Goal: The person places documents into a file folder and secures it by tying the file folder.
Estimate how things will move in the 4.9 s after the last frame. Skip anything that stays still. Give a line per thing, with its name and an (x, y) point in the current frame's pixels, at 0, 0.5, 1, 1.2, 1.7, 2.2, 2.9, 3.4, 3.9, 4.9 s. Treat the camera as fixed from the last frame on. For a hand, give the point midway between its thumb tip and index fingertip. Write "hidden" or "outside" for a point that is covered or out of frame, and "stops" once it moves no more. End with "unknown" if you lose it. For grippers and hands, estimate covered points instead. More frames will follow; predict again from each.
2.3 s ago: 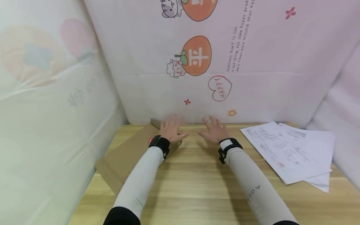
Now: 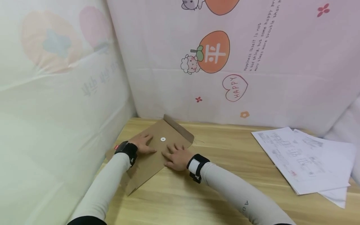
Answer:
brown kraft file folder: (148, 153) (156, 154) (171, 154) (178, 154) (188, 155) (191, 154) (192, 155) (193, 155) (192, 155) (196, 155)
left hand: (157, 142) (167, 143) (183, 144) (189, 145) (199, 146) (203, 148) (203, 148) (203, 148) (203, 157) (203, 159)

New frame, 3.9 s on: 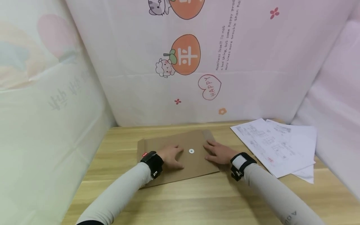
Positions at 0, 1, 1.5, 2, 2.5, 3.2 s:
left hand: (187, 157) (187, 158) (204, 167) (215, 173) unknown
right hand: (208, 151) (216, 157) unknown

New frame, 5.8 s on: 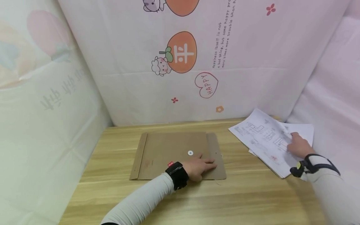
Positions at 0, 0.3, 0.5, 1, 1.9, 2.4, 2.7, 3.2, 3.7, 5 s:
bunch of white documents with technical drawings: hidden hidden (263, 137) (252, 141) (252, 154) (247, 156) (244, 157) (240, 165) (236, 168) (233, 165)
left hand: (211, 170) (211, 170) (211, 169) (211, 170) (208, 171) (204, 169) (201, 169) (198, 167) (199, 170) (206, 170)

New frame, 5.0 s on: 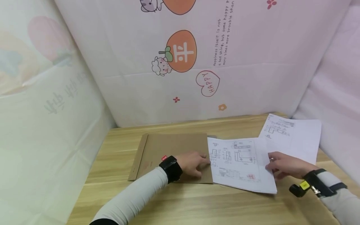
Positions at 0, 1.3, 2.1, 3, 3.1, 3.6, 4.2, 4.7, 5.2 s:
bunch of white documents with technical drawings: (237, 164) (235, 159) (229, 156) (224, 156) (222, 156) (217, 157) (216, 156) (213, 156) (213, 156)
left hand: (209, 170) (205, 157) (202, 155) (204, 154) stops
right hand: (268, 164) (267, 156) (259, 152) (249, 152) (248, 152) (243, 152) (241, 153) (236, 152) (232, 152)

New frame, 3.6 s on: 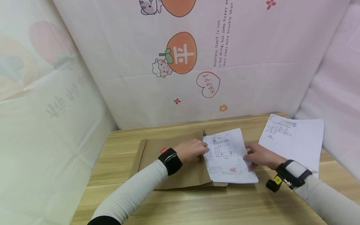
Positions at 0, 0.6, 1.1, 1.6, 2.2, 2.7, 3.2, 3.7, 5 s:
right hand: (244, 153) (242, 154) (238, 152) (233, 153) (229, 153) (228, 156) (227, 154) (227, 157) (221, 158)

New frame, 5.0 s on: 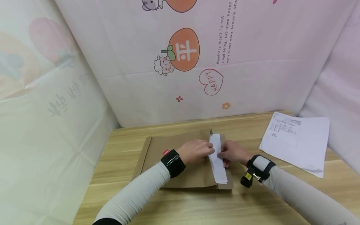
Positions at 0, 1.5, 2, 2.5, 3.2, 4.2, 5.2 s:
left hand: (210, 154) (213, 155) (213, 156) (211, 154) (200, 155) (200, 154) (206, 153)
right hand: (224, 157) (211, 157) unknown

